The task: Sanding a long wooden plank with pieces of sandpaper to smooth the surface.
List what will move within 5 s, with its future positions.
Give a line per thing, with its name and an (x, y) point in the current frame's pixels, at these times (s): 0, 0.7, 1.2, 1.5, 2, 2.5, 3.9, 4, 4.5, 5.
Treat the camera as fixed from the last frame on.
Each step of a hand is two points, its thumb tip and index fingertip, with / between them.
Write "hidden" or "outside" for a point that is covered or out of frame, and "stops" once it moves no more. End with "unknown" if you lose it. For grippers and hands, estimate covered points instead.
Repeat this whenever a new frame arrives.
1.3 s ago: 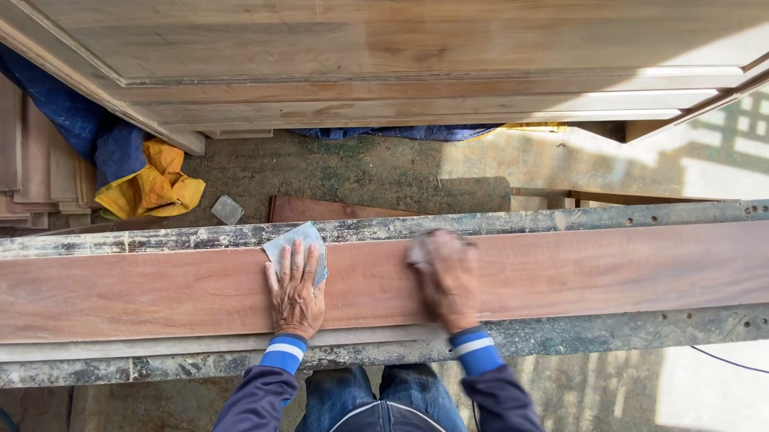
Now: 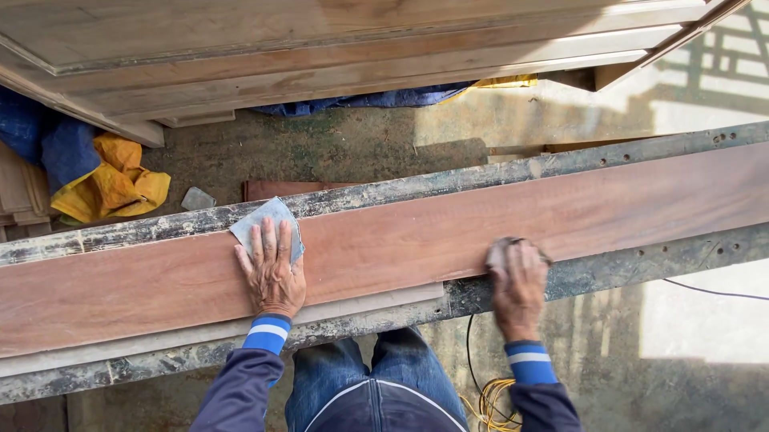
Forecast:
light blue-grey sandpaper sheet: (267, 228) (269, 227) (267, 226) (265, 225) (268, 227) (158, 250) (127, 252) stops
folded grey-brown sandpaper: (514, 253) (567, 216) (535, 193) (384, 223) (538, 205) (430, 255) (220, 309) (222, 315) (177, 313) (275, 271)
left hand: (302, 254)/(286, 222) (303, 255)/(286, 222) (301, 254)/(284, 221) (301, 254)/(283, 220) (303, 253)/(284, 220) (186, 280)/(183, 247) (150, 291)/(144, 254) stops
right hand: (484, 271)/(503, 246) (529, 218)/(550, 202) (503, 202)/(524, 180) (373, 239)/(383, 210) (496, 206)/(518, 189) (402, 264)/(419, 245) (217, 320)/(229, 296) (214, 328)/(228, 300) (175, 328)/(182, 296) (261, 284)/(277, 260)

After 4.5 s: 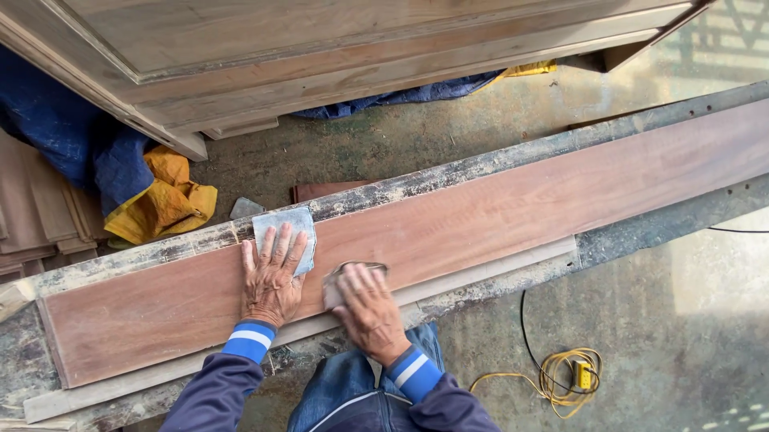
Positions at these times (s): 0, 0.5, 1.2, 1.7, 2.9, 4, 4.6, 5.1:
light blue-grey sandpaper sheet: (284, 236) (283, 233) (469, 220) (303, 264) (308, 265) (305, 263) (237, 284) (235, 285)
folded grey-brown sandpaper: (351, 284) (436, 234) (627, 164) (483, 218) (480, 205) (450, 222) (365, 256) (428, 237)
left hand: (305, 272)/(304, 233) (304, 267)/(303, 232) (480, 246)/(472, 222) (342, 259)/(310, 250) (348, 263)/(315, 250) (346, 258)/(313, 248) (280, 285)/(246, 270) (280, 285)/(243, 270)
right hand: (349, 300)/(355, 266) (421, 249)/(437, 224) (606, 181)/(612, 163) (493, 236)/(467, 222) (492, 226)/(463, 213) (460, 246)/(439, 223) (374, 277)/(357, 253) (428, 254)/(420, 229)

